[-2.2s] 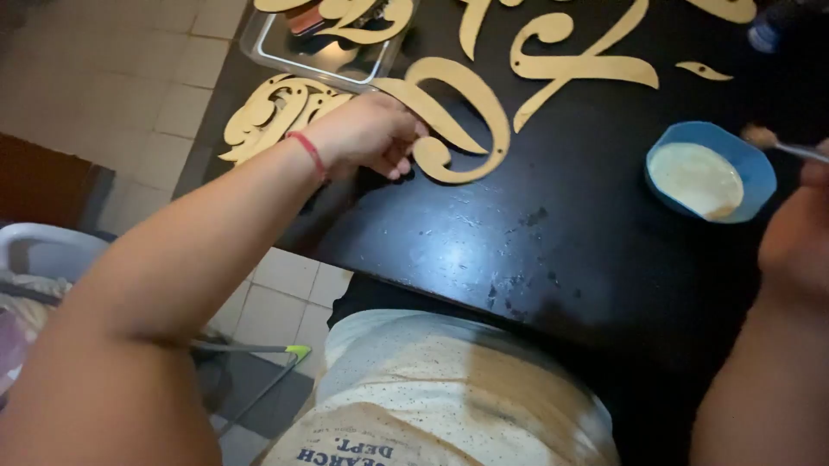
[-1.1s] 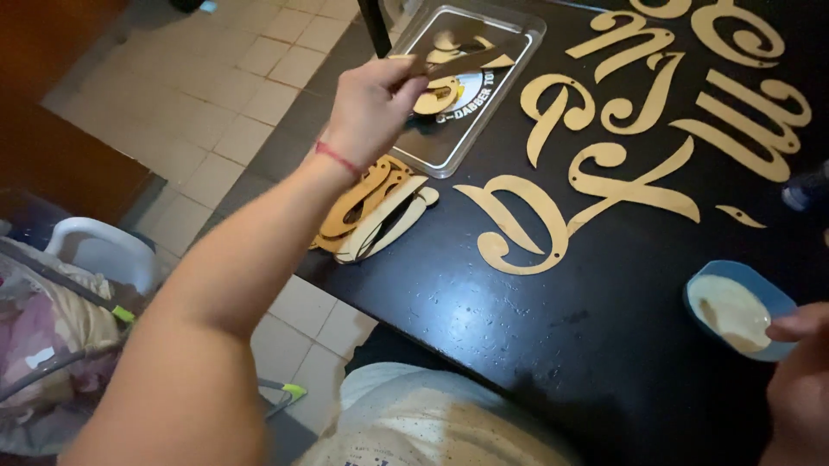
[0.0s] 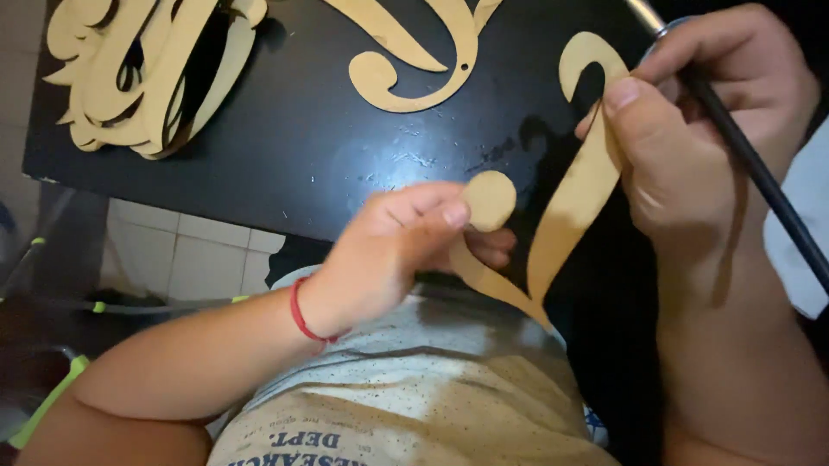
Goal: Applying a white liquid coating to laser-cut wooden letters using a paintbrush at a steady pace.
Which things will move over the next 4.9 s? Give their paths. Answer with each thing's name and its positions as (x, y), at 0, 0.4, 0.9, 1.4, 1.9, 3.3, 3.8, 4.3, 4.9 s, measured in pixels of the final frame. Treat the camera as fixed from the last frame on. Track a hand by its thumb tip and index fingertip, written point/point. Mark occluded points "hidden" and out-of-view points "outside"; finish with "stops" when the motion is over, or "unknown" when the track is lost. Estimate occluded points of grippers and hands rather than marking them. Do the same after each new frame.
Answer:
black-handled paintbrush: (738, 149) (704, 136) (668, 141) (630, 147) (589, 153) (600, 177) (595, 168) (765, 131) outside
wooden script letter V: (557, 233) (544, 229) (586, 214) outside (122, 19) (119, 46) stops
wooden script letter Z: outside outside outside outside outside outside outside outside (569, 99)
left hand: (464, 213)/(501, 208) (476, 195)/(491, 176) (469, 286)/(494, 231) (170, 198)/(170, 160) (170, 133)/(168, 97) outside outside (397, 175)/(338, 7) (423, 198)/(421, 144)
right hand: (615, 75)/(648, 73) (608, 62)/(621, 71) (648, 85)/(607, 102) unknown

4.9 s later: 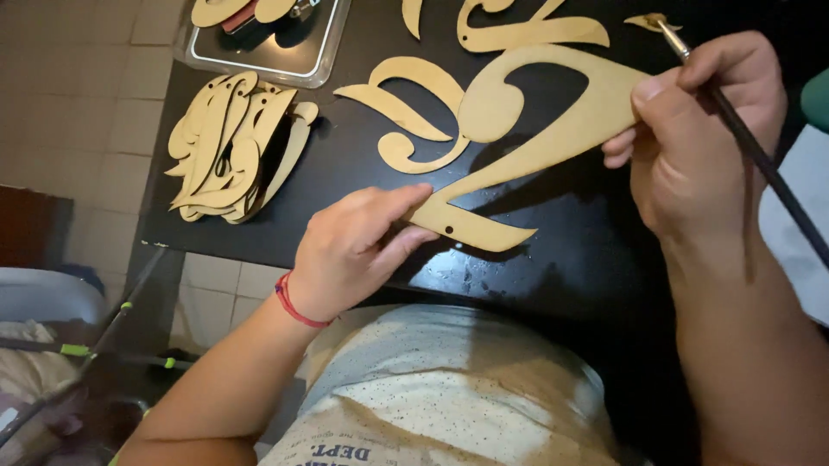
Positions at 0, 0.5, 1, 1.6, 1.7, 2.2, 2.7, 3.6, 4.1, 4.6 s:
black-handled paintbrush: (745, 140) (678, 191) (725, 183) (696, 217) (690, 206) (660, 160) (653, 173) (609, 179) (575, 205) (601, 220)
wooden script letter Z: (538, 149) (469, 164) (497, 157) (138, 54) (125, 35) (199, 134) (220, 147) stops
wavy wooden tilde piece: hidden hidden hidden hidden hidden hidden outside (454, 127) (465, 184) (462, 209)
left hand: (431, 234)/(424, 192) (308, 154)/(326, 197) (345, 157)/(363, 168) (81, 128)/(86, 101) (71, 147)/(62, 121) (153, 172)/(171, 184) outside (470, 145)/(472, 159) (427, 185)/(427, 162) (396, 231)/(391, 205)
right hand: (643, 81)/(685, 76) (602, 145)/(620, 128) (642, 131)/(661, 118) (624, 115)/(604, 96) (626, 124)/(603, 104) (608, 148)/(605, 127) (587, 130)/(578, 128) (534, 196)/(558, 159) (513, 209)/(537, 212) (507, 211)/(535, 208)

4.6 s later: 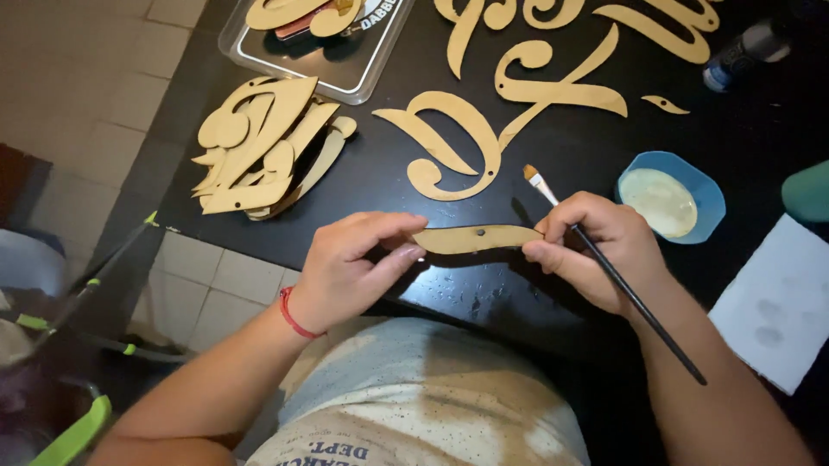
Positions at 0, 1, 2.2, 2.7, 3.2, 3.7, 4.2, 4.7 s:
black-handled paintbrush: (611, 269) (641, 261) (660, 258) (641, 248) (624, 240) (620, 243) (626, 246) (657, 253)
wavy wooden tilde piece: (477, 238) (485, 207) (511, 233) (245, 128) (253, 121) stops
wooden script letter N: (301, 13) (301, 13) (301, 13) (301, 13) (301, 13) outside outside (456, 24)
left hand: (420, 250)/(421, 226) (408, 225)/(409, 201) (425, 215)/(424, 213) (190, 175)/(189, 164) (218, 166)/(214, 153) (262, 37)/outside (296, 25)/outside (410, 63)/(389, 52)
right hand: (524, 248)/(552, 249) (552, 238)/(584, 233) (580, 226)/(611, 224) (590, 229)/(606, 227) (566, 238)/(573, 234) (562, 232)/(561, 225) (564, 226)/(567, 222) (601, 208)/(605, 190)

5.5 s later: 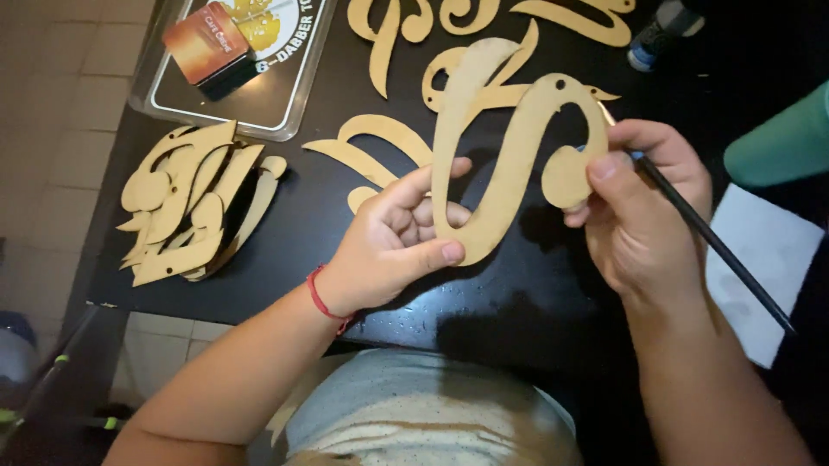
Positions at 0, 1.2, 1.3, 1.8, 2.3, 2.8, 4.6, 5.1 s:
black-handled paintbrush: (693, 217) (712, 81) (714, 72) (793, 191) (794, 251) (607, 156) hidden hidden
wooden script letter N: (514, 155) (151, 156) (174, 178) (202, 188) (198, 197) stops
small blue bowl: (609, 178) (609, 178) (609, 178) (609, 178) (609, 178) (608, 179) (684, 209) (684, 209)
left hand: (458, 250)/(460, 167) (116, 218)/(103, 180) (124, 237)/(132, 206) (157, 216)/(141, 198) (230, 292)/(248, 291) (336, 338)/(328, 349) outside outside
right hand: (590, 157)/(605, 139) (633, 193)/(622, 157) (640, 158)/(678, 136) (774, 130)/outside (754, 236)/(762, 164) (577, 237)/(619, 111) unknown

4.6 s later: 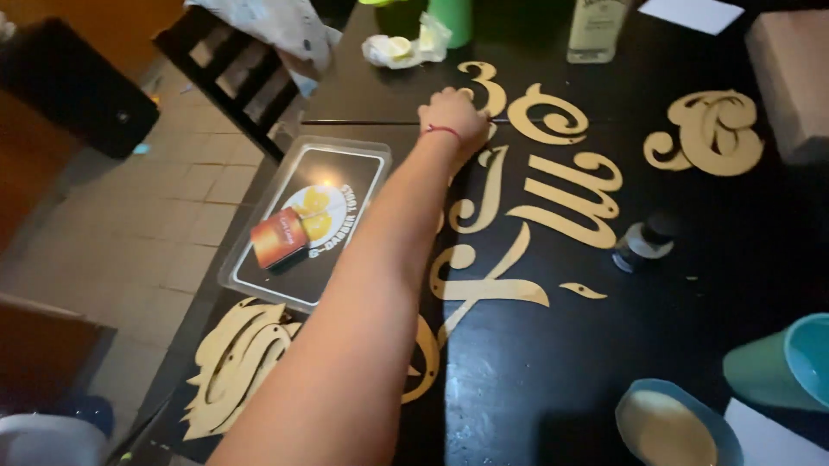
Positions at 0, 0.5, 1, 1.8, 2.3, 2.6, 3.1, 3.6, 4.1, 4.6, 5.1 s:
wooden script letter E: (482, 85) (482, 80) (473, 152) outside outside outside (446, 456) (455, 435) (363, 389) (262, 243) (259, 248)
left hand: (485, 110)/(467, 104) (496, 105)/(479, 96) (398, 146)/(460, 140) outside outside outside outside outside (348, 423)/(365, 417) (234, 241)/(248, 245) (225, 246)/(231, 246)

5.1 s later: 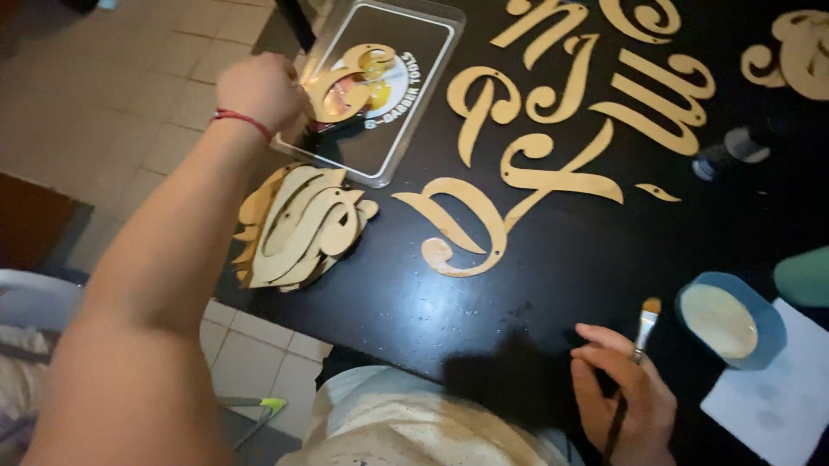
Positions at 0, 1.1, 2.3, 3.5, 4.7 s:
black-handled paintbrush: (626, 395) (654, 371) outside outside (682, 449)
wooden script letter E: (347, 84) (386, 68) hidden hidden hidden
wooden script lowercase n: (539, 23) outside (616, 302) (606, 289) (603, 284)
left hand: (291, 87)/(292, 90) outside (603, 256)/(653, 270) (575, 237)/(637, 275) (568, 231)/(638, 264)
right hand: (575, 361)/(582, 353) (630, 380)/(604, 347) outside outside (636, 383)/(640, 370)

